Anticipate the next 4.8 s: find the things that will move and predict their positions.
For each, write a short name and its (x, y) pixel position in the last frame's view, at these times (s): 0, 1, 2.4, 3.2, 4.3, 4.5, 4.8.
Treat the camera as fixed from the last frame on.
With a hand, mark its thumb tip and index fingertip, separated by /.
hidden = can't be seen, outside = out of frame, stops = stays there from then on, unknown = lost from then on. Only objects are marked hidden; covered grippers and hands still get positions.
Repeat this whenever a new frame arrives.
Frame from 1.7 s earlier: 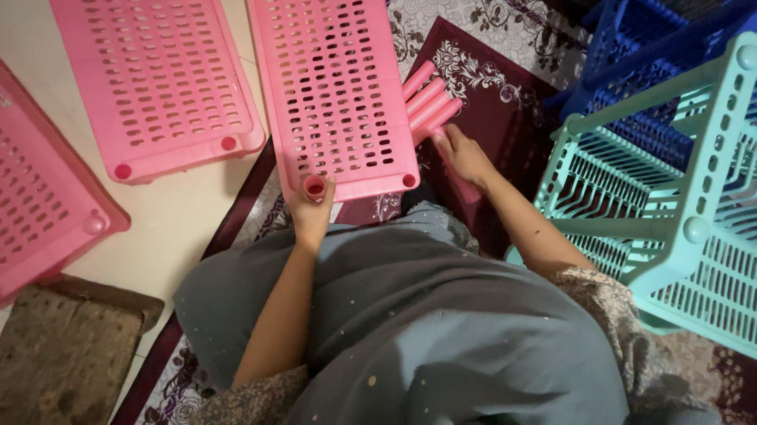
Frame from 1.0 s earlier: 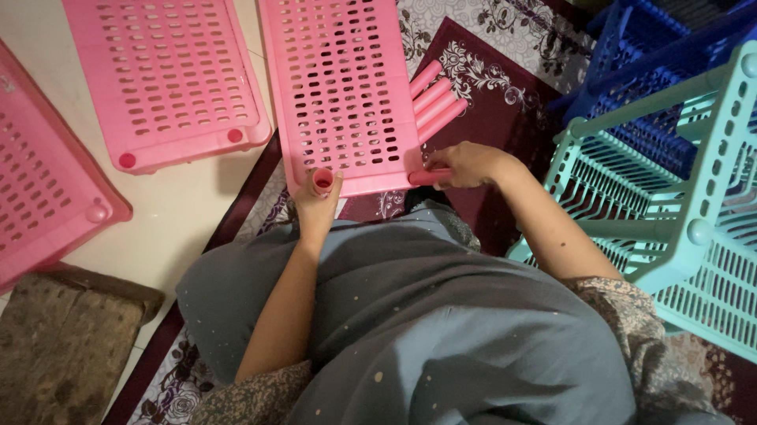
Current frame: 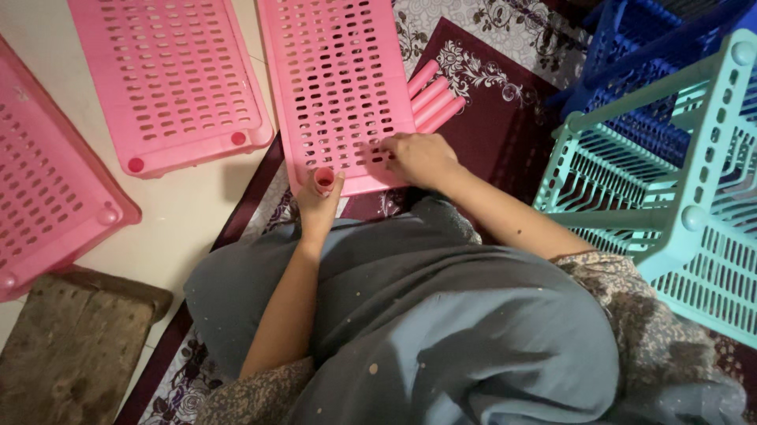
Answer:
pink perforated shelf with posts: (336, 80) (330, 61) (321, 51) stops
pink plastic tube: (390, 159) (404, 180) (391, 177) stops
left hand: (341, 175)/(330, 174) (316, 178)/(297, 172) (415, 165)/(399, 172) (412, 162)/(396, 178) (415, 174)/(400, 180) (413, 165)/(397, 174) (413, 171)/(400, 181)
right hand: (389, 164)/(388, 145) (412, 158)/(401, 147) (399, 212)/(397, 198) stops

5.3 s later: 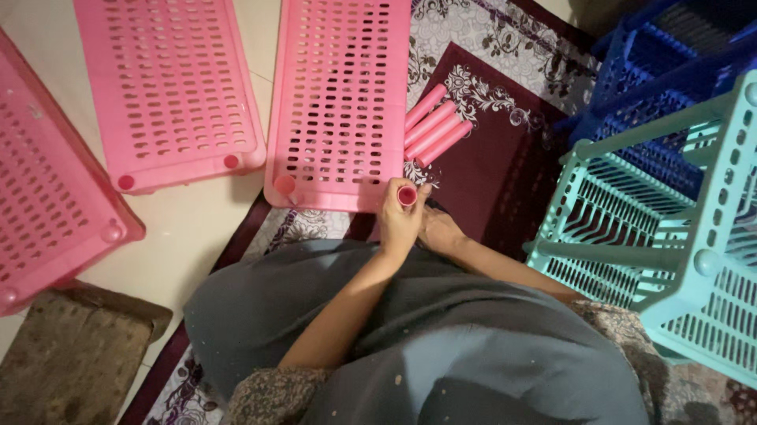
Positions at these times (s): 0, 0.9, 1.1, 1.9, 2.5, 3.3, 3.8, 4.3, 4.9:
right hand: (417, 229)/(413, 214) (415, 229)/(413, 215) (416, 231)/(417, 216) (414, 232)/(416, 215) (417, 232)/(413, 212) (414, 219)/(406, 196) (412, 223)/(397, 197) (414, 220)/(396, 188) (414, 186)/(402, 143)

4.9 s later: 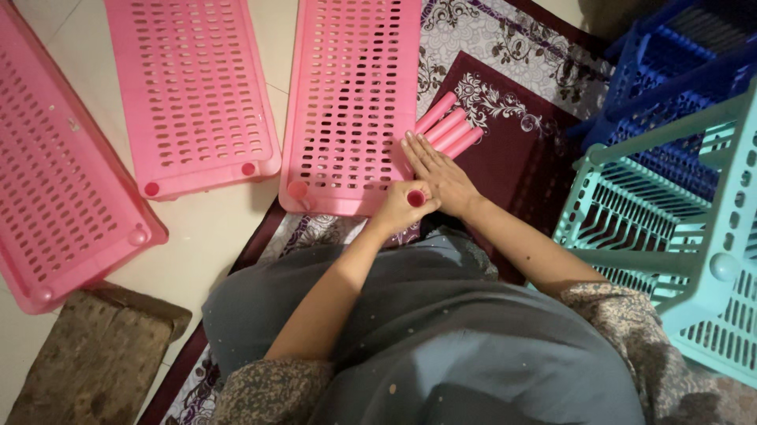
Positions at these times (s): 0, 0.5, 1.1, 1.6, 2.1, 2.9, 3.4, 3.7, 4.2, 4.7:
pink perforated shelf panel: (193, 78) (193, 78) (193, 78) (193, 78) (193, 78) (193, 78) (193, 78) (178, 69) (168, 66) (184, 71)
left hand: (439, 200)/(424, 203) (434, 196)/(421, 199) (385, 214)/(389, 199) (371, 224)/(369, 209) (252, 202)/(257, 193) (235, 191)/(243, 183) (215, 173)/(219, 170) (201, 168)/(216, 176) (191, 181)/(203, 166) (203, 191)/(208, 174)
right hand: (420, 185)/(408, 142) (420, 187)/(405, 156) (405, 213)/(395, 193) (392, 206)/(404, 203) stops

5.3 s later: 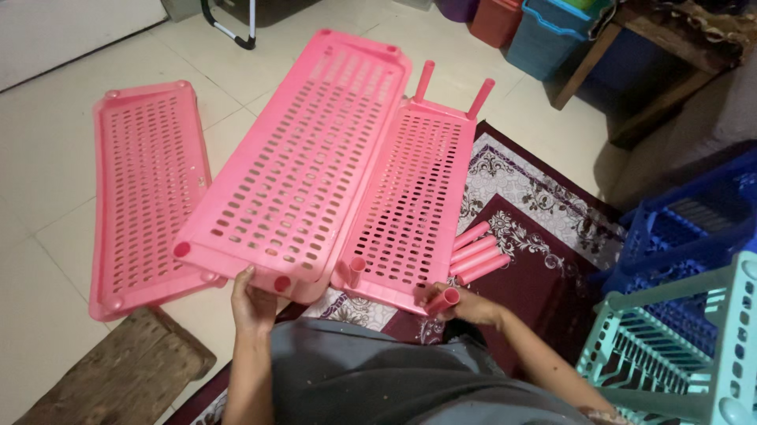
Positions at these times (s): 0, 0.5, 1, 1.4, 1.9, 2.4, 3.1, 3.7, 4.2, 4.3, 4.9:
pink perforated shelf with posts: (412, 198) (412, 198) (412, 198) (412, 198) (412, 198) (412, 198) (412, 198) (412, 198) (412, 198) (412, 198) (377, 211)
pink perforated shelf panel: (302, 159) (358, 153) (395, 197) (415, 180) (409, 194) (388, 186) (362, 198) (362, 211) (377, 219) (378, 209) (423, 171)
left hand: (250, 267)/(255, 249) (276, 272)/(283, 248) (257, 255)/(274, 242) (278, 262)/(293, 251) (400, 252)/(404, 242) (357, 230)/(355, 224) (315, 230)/(330, 219) (309, 234)/(323, 220) (300, 204)/(315, 196) (298, 195)/(315, 189) (339, 259)/(346, 236)
right hand: (437, 319)/(424, 304) (452, 184)/(420, 191) (483, 201)/(474, 199) (480, 210)/(470, 208) (448, 234)/(433, 230) (465, 253)/(452, 251) (576, 221)/(531, 213) (555, 232)/(521, 232) (509, 256)/(487, 250) (503, 258)/(480, 247) (505, 248)/(486, 236)

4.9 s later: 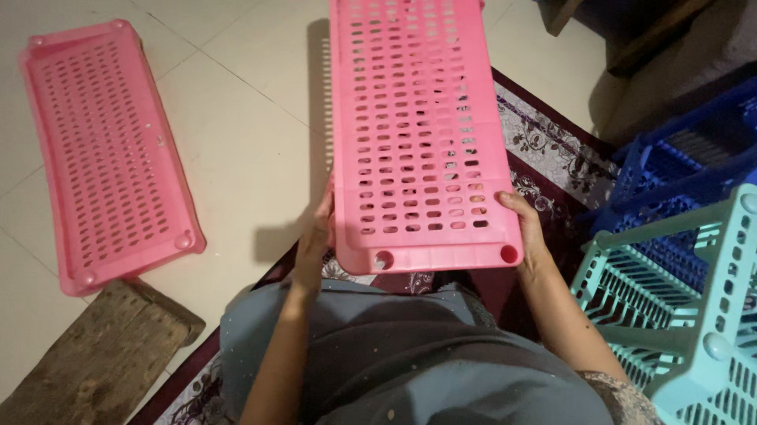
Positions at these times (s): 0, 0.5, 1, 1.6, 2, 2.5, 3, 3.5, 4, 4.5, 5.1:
pink perforated shelf with posts: (373, 135) (336, 179) (330, 173) (358, 252) (359, 254) (360, 256) (363, 260) (369, 259) (369, 257) (362, 256) (308, 146)
pink perforated shelf panel: (414, 118) (427, 115) (427, 111) (421, 108) (420, 105) (411, 114) (400, 124) (397, 130) (386, 139) (387, 129) (397, 124)
pink plastic tube: (426, 261) (426, 261) (426, 261) (426, 261) (426, 261) (426, 261) (426, 261) (426, 261) (426, 261) (426, 261) (386, 267)
left hand: (324, 219)/(332, 195) (333, 237)/(337, 203) (334, 213)/(329, 204) (336, 234)/(325, 228) (337, 233)/(323, 230) (335, 237)/(320, 223) (330, 240)/(311, 214) (330, 240)/(323, 231) (335, 239)/(322, 225) (327, 232)/(311, 223) (338, 225)/(331, 209)
right hand: (502, 197)/(483, 185) (503, 194)/(486, 186) (499, 196)/(479, 189) (491, 193)/(472, 183) (484, 193)/(463, 183) (480, 193)/(462, 185) (459, 197)/(440, 187) (454, 187)/(440, 175) (451, 181)/(427, 173) (450, 181)/(423, 172) (436, 190)/(409, 191)

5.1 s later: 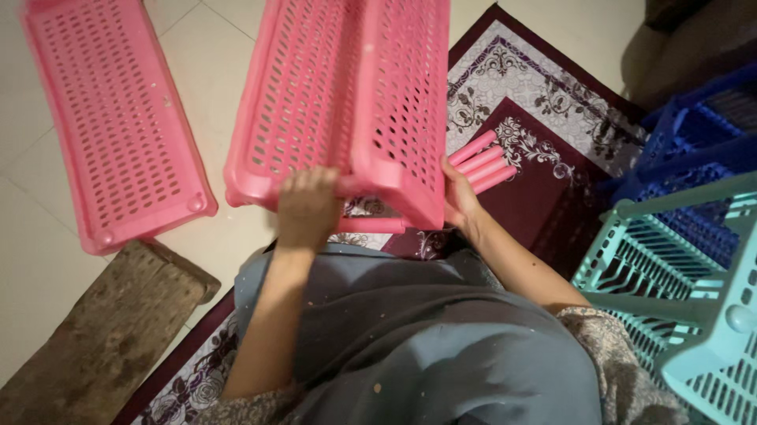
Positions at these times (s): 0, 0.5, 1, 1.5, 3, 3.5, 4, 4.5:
pink perforated shelf with posts: (296, 94) (322, 106) (324, 122) (326, 131) (322, 127) (319, 122) (318, 122) (311, 121)
pink perforated shelf panel: (405, 83) (423, 97) (419, 110) (420, 119) (422, 113) (422, 109) (423, 109) (416, 110)
pink plastic tube: (373, 224) (393, 228) (401, 224) (402, 224) (386, 215) stops
left hand: (340, 189)/(333, 172) (376, 201)/(377, 193) (385, 209)/(390, 199) (402, 227)/(391, 201) (415, 213)/(399, 201) (412, 200)/(406, 190) (409, 200)/(401, 196) (415, 212)/(397, 208)
right hand: (444, 154)/(415, 156) (435, 177)/(418, 181) (444, 167)/(426, 176) (433, 186)/(438, 158) (440, 173)/(445, 147) (437, 168)/(446, 145) (437, 172)/(446, 146) (430, 174)/(435, 147)

